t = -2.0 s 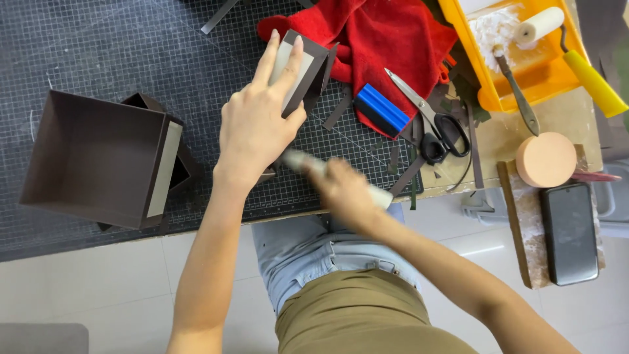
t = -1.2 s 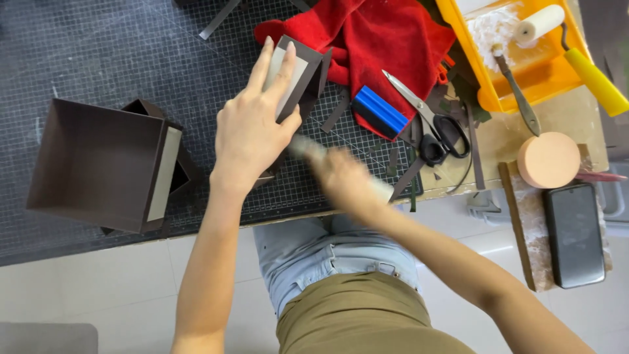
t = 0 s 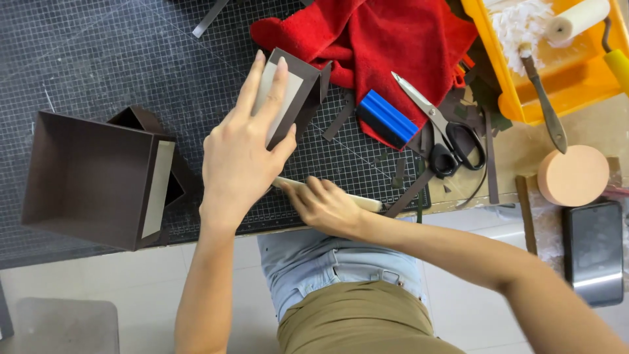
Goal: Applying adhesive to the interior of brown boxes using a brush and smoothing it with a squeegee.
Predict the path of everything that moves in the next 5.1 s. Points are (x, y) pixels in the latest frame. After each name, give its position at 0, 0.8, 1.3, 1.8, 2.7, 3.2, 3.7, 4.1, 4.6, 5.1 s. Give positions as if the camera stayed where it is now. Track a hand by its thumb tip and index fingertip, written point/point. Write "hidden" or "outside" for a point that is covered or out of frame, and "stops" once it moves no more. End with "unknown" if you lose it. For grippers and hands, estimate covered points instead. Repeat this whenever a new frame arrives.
shallow brown box: (281, 112) (282, 116) (280, 117) (279, 119) (276, 121) (263, 123) (270, 128) (299, 159) (314, 182) (312, 183)
white bone folder: (327, 194) (343, 188) (329, 207) (326, 204) (338, 183) (412, 173) stops
black-handled scissors: (437, 119) (437, 119) (437, 119) (437, 119) (437, 119) (437, 119) (440, 127) (392, 184) (409, 181) (400, 176)
left hand: (290, 128)/(284, 65) (291, 128)/(283, 67) (292, 128)/(283, 68) (292, 128)/(282, 67) (290, 129)/(279, 67) (221, 122)/(199, 103) (320, 165)/(324, 160) (332, 174)/(330, 172) (331, 171)/(331, 171) (329, 166)/(329, 166)
right hand: (302, 193)/(284, 181) (323, 181)/(301, 167) (304, 201)/(288, 188) (313, 200)/(290, 180) (323, 171)/(312, 151) (412, 152)/(404, 142) (442, 164)/(458, 139) (383, 227)/(399, 184) (416, 202)/(419, 189) (403, 204)/(411, 187)

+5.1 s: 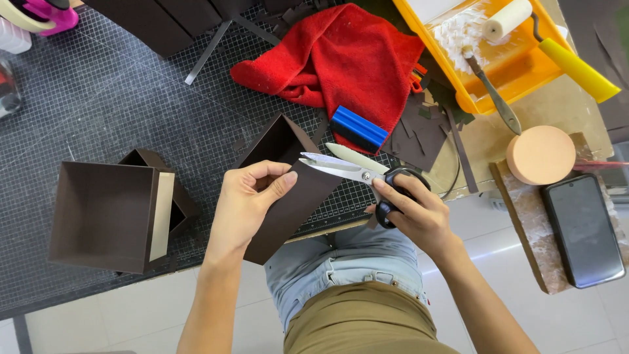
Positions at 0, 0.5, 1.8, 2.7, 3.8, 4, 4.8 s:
shallow brown box: (283, 189) (284, 185) (233, 154) (226, 153) (297, 137) (296, 142) (316, 169)
black-handled scissors: (369, 176) (371, 170) (343, 197) (347, 193) (394, 176) (379, 254) (317, 263)
left hand: (295, 172)/(297, 173) (298, 169)/(300, 168) (243, 161)/(238, 143) (240, 170)/(232, 147) (310, 197)/(320, 186) (327, 189)/(327, 183) (342, 171)/(310, 171)
right hand: (377, 202)/(377, 184) (385, 198)/(380, 180) (330, 250)/(350, 191) (346, 243)/(353, 191) (381, 220)/(401, 167) (434, 286)/(387, 257) (366, 297)/(338, 267)

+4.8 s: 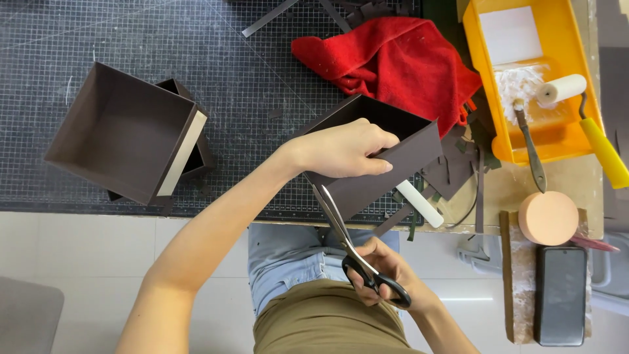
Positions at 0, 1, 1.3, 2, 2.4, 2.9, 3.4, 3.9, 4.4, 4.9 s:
shallow brown box: (369, 157) (366, 157) (351, 147) (309, 119) (300, 139) (307, 183) (305, 188) (304, 189) (305, 191) (306, 183)
black-handled scissors: (348, 246) (346, 248) (355, 252) (401, 220) (407, 206) (393, 202) (387, 199) (384, 204) (381, 203) (376, 245)
left hand: (391, 168)/(365, 157) (391, 170)/(364, 158) (381, 149)/(368, 154) (263, 165)/(305, 165) (322, 188)/(324, 189) (334, 186)/(338, 190) (326, 185)/(331, 184) (326, 188)/(331, 186) (326, 187)/(330, 187) (331, 155)/(324, 156)
right hand: (385, 291)/(356, 257) (372, 299)/(355, 257) (364, 297)/(357, 254) (401, 262)/(401, 216) (395, 254)/(411, 205) (381, 244)/(396, 199) (376, 237)/(391, 201) (378, 250)/(388, 209) (375, 247)/(385, 210) (409, 290)/(378, 241)

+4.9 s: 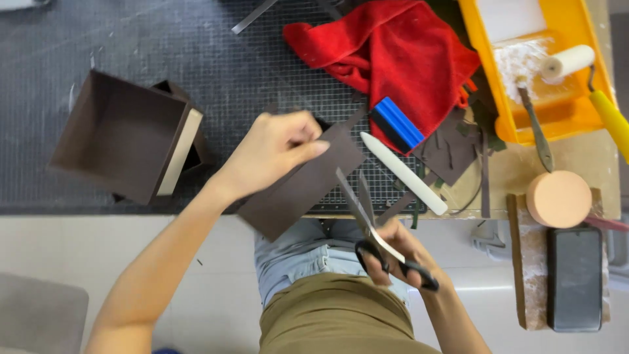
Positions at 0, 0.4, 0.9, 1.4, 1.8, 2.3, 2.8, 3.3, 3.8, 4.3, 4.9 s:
shallow brown box: (298, 175) (325, 161) (325, 160) (326, 160) (326, 159) (315, 145) (312, 128) (311, 128) (316, 122) (314, 111) (316, 119)
black-handled scissors: (372, 234) (326, 251) (325, 245) (327, 239) (329, 236) (422, 234) (464, 147) stops
glue brush: (535, 124) (535, 124) (535, 124) (535, 124) (535, 124) (535, 124) (534, 121) (570, 83) (559, 33) (551, 72) (350, 217)
left hand: (322, 146)/(315, 147) (359, 119)/(342, 124) (362, 115)/(344, 121) (363, 118)/(347, 122) (365, 118)/(349, 122) (362, 146)/(373, 138) (335, 182)/(376, 137) (349, 168)/(383, 139) (354, 158)/(386, 130) (360, 200)/(380, 188) (314, 191)/(303, 164)
right hand: (407, 278)/(375, 230) (366, 290)/(332, 257) (361, 283)/(333, 251) (358, 286)/(335, 247) (357, 286)/(337, 245) (451, 268)/(418, 234) (506, 147)/(514, 133) (575, 76)/(575, 79) (531, 35)/(532, 50) (547, 47)/(527, 46) (323, 200)/(325, 199)

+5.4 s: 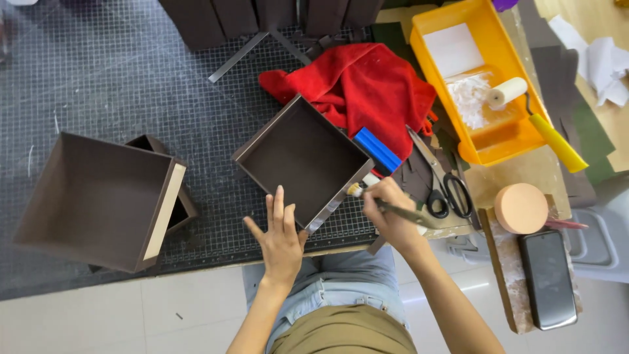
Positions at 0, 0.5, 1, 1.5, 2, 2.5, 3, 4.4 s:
glue brush: (395, 208) (426, 178) (385, 237) (355, 258) (403, 219) (423, 185) (427, 171) (425, 170)
right hand: (363, 194)/(367, 199) (394, 167)/(394, 172) (349, 221)/(349, 228) (326, 238)/(327, 246) (365, 202)/(363, 209) (392, 166)/(389, 173) (394, 158)/(393, 165) (394, 158)/(390, 163)

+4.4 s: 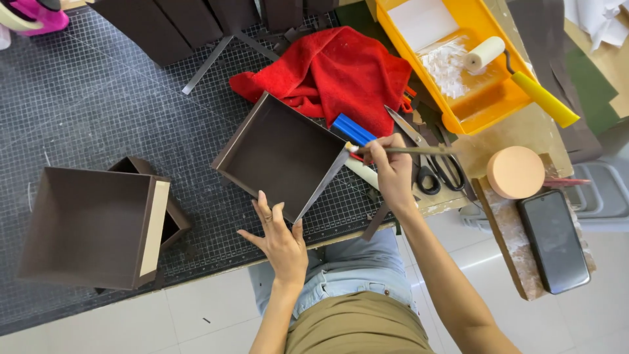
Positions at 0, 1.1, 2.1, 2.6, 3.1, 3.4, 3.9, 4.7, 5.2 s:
shallow brown box: (281, 158) (280, 158) (283, 158) (282, 161) (282, 159) (276, 157) (271, 160) stops
white bone folder: (371, 176) (371, 176) (371, 176) (371, 176) (376, 186) (392, 170) (344, 222) (395, 164) (393, 163)
glue brush: (400, 149) (403, 148) (334, 233) (423, 169) (472, 101) stops
left hand: (301, 220)/(284, 205) (301, 220)/(284, 205) (300, 218)/(279, 198) (299, 219)/(279, 199) (329, 176)/(330, 142) (326, 177)/(334, 128) (320, 151)/(329, 122) (328, 202)/(327, 135) (322, 197)/(331, 142)
right hand: (370, 141)/(367, 147) (381, 136)/(377, 144) (303, 227)/(305, 229) (372, 164)/(376, 173) (366, 176)/(363, 163) (382, 173)/(382, 156) (315, 215)/(303, 199) (354, 178)/(337, 170) (336, 171)/(332, 169)

